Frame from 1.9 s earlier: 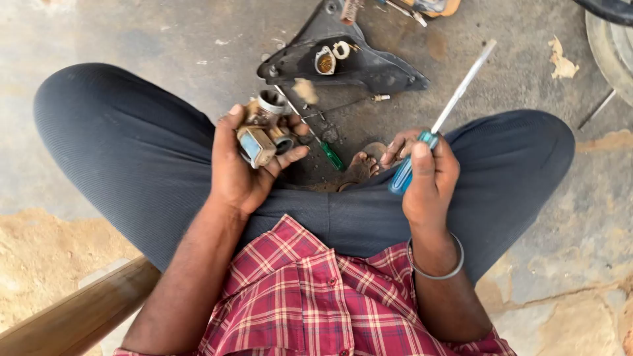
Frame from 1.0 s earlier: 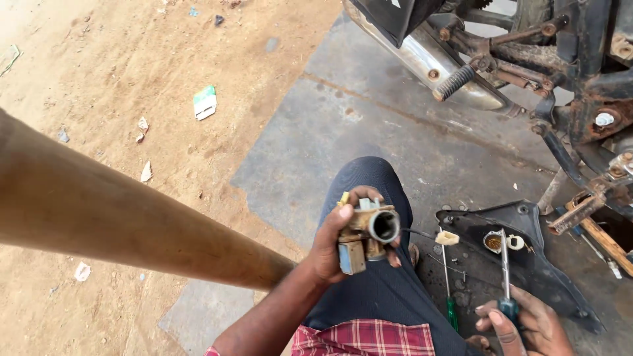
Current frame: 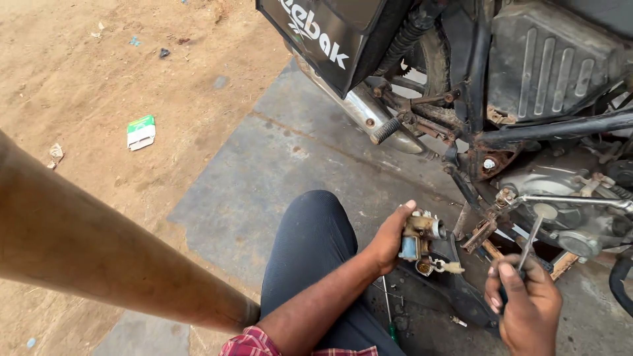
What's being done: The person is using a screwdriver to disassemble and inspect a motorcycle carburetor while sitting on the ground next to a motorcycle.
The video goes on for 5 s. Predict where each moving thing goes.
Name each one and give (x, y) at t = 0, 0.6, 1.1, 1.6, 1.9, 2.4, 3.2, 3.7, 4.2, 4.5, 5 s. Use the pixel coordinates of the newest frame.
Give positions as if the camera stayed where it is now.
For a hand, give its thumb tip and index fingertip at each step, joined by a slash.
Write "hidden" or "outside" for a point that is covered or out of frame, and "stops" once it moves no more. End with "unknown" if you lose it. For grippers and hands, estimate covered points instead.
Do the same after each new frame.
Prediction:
grimy metal carburetor with wires: (419, 237) (435, 257) (431, 244) (425, 251) (428, 252) (435, 255) (417, 239) (420, 242) (419, 238) (410, 229) (418, 240)
teal-handled flat screwdriver: (519, 267) (501, 313) (474, 308) (457, 304) (451, 302) (464, 317) (443, 288) (450, 294) (451, 290) (435, 274) (441, 294)
left hand: (410, 202)/(429, 220) (429, 228)/(448, 242) (423, 215)/(446, 231) (421, 225)/(432, 232) (425, 226)/(438, 230) (423, 219)/(443, 239) (404, 232)/(411, 229) (404, 231)/(413, 229) (404, 228)/(413, 227) (395, 224)/(404, 220) (405, 231)/(413, 230)
right hand: (508, 266)/(504, 264) (492, 329)/(502, 313) (473, 321)/(487, 312) (460, 321)/(469, 308) (456, 322)/(463, 308) (464, 331)/(478, 317) (436, 312)/(445, 297) (445, 318)/(453, 298) (448, 316)/(449, 295) (435, 294)/(436, 280) (436, 317)/(442, 301)

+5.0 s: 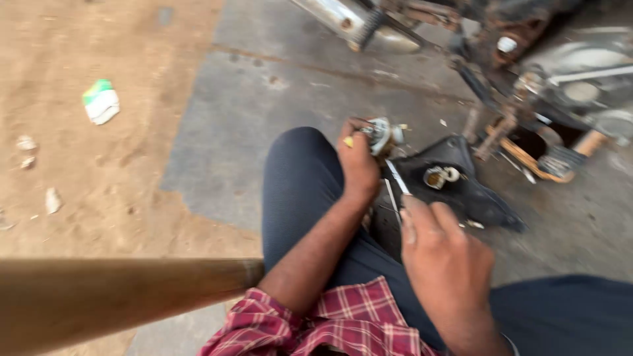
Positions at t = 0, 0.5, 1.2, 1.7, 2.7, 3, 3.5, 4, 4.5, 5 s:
grimy metal carburetor with wires: (381, 137) (385, 134) (375, 129) (372, 124) (374, 129) (378, 132) (380, 132) (396, 140) (412, 151) (414, 158)
teal-handled flat screwdriver: (407, 193) (412, 181) (399, 177) (396, 170) (408, 172) (408, 173) (408, 174) (471, 205) (485, 206) (463, 219)
left hand: (364, 132)/(373, 128) (368, 129)/(376, 127) (351, 111)/(366, 113) (357, 113)/(356, 114) (357, 114)/(358, 117) (360, 115)/(362, 120) (369, 116)/(369, 119) (383, 110)/(406, 119) (403, 123)/(439, 148) (411, 126)/(437, 154)
right hand: (405, 219)/(409, 200) (410, 201)/(416, 187) (400, 201)/(404, 180) (391, 196)/(398, 173) (406, 195)/(416, 174) (410, 191)/(415, 173) (408, 195)/(412, 179) (466, 222)/(466, 206) (481, 218)/(475, 207) (468, 237)/(484, 226)

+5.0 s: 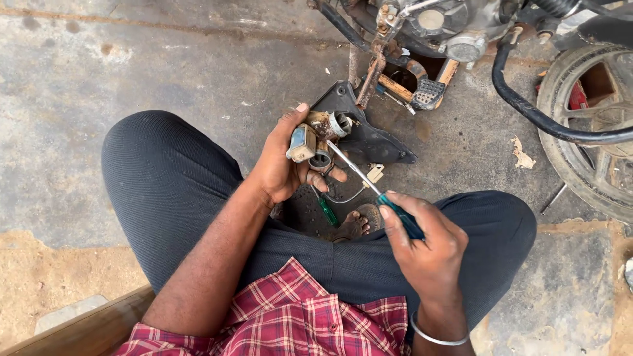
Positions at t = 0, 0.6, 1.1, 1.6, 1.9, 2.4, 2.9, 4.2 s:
grimy metal carburetor with wires: (316, 138) (320, 139) (334, 150) (331, 152) (331, 152) (327, 144) (323, 135) (327, 186)
teal-handled flat screwdriver: (377, 192) (366, 189) (364, 183) (397, 200) (386, 200) (374, 184) (400, 200) (405, 180)
left hand: (301, 106)/(340, 127) (305, 112)/(338, 130) (326, 128)/(337, 129) (321, 124)/(330, 129) (326, 127)/(328, 128) (331, 126)/(308, 112) (328, 122)/(310, 121) (327, 215)/(322, 179)
right hand: (385, 209)/(397, 193) (374, 205)/(380, 191) (380, 200)/(371, 188) (405, 218)/(415, 202) (396, 217)/(405, 200) (380, 195)/(389, 178) (410, 216)/(413, 198) (388, 182)/(382, 180)

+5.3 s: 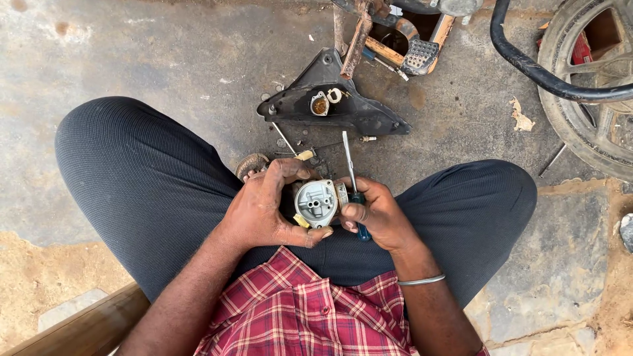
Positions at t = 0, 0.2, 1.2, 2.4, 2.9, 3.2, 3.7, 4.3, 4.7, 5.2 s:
grimy metal carburetor with wires: (318, 202) (317, 203) (340, 181) (333, 207) (302, 163) (306, 170) (314, 184) (291, 165) (267, 154) (260, 153)
teal-handled flat screwdriver: (354, 188) (356, 185) (372, 174) (340, 203) (371, 183) (354, 196) (332, 151) (339, 159) (311, 219) (302, 215)
left hand: (324, 235)/(302, 170) (324, 236)/(304, 171) (315, 191)/(312, 144) (322, 199)/(323, 158) (283, 154)/(297, 142) (307, 157)/(306, 154) (298, 156)/(317, 159) (271, 140)/(295, 153) (235, 138)/(275, 140) (228, 145)/(265, 140)
right hand: (349, 204)/(331, 187) (344, 206)/(331, 182) (379, 166)/(354, 168) (342, 186)/(324, 205) (354, 183)/(345, 180) (322, 201)/(339, 178) (314, 164)/(324, 160) (344, 192)/(344, 156) (326, 241)/(325, 218) (312, 236)/(308, 217)

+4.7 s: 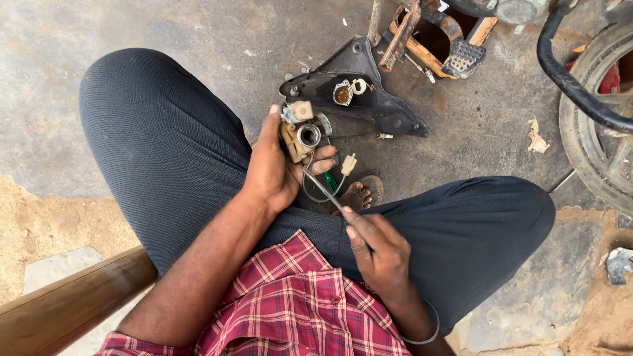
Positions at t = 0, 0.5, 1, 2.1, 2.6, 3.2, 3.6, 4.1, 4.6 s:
teal-handled flat screwdriver: (336, 205) (326, 199) (323, 198) (320, 189) (322, 184) (323, 189) (323, 193) stops
left hand: (273, 109)/(312, 118) (263, 114)/(301, 116) (267, 118)/(299, 118) (273, 120)/(303, 119) (278, 121)/(309, 124) (279, 119)/(308, 120) (279, 118)/(310, 120) stops
right hand: (348, 229)/(352, 206) (333, 222)/(333, 202) (330, 223)/(328, 202) (327, 214)/(325, 192) (328, 212)/(327, 190) (332, 213)/(329, 192) (328, 216)/(325, 195) (335, 216)/(332, 196) (331, 223)/(330, 201)

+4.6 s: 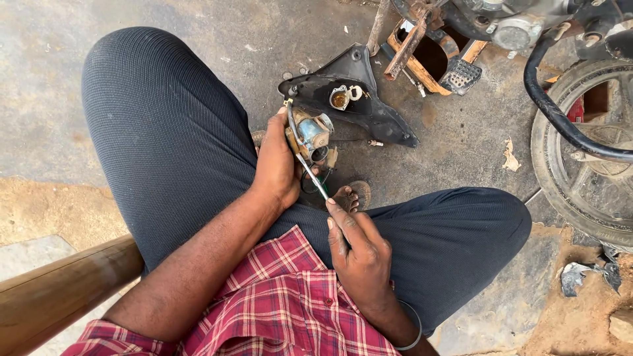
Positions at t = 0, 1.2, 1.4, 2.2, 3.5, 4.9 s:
grimy metal carburetor with wires: (310, 135) (316, 143) (315, 142) (316, 140) (316, 140) (297, 116)
teal-handled flat screwdriver: (325, 196) (327, 191) (325, 189) (326, 191) (327, 196) (318, 178)
left hand: (282, 111)/(312, 123) (289, 117)/(311, 127) (286, 115)/(307, 126) (288, 116)/(307, 123) (288, 114)/(308, 119) (262, 107)/(282, 106)
right hand: (330, 224)/(330, 202) (333, 216)/(332, 193) (331, 218)/(331, 197) (331, 218)/(332, 197) (332, 221)/(333, 200) (328, 193)/(323, 179)

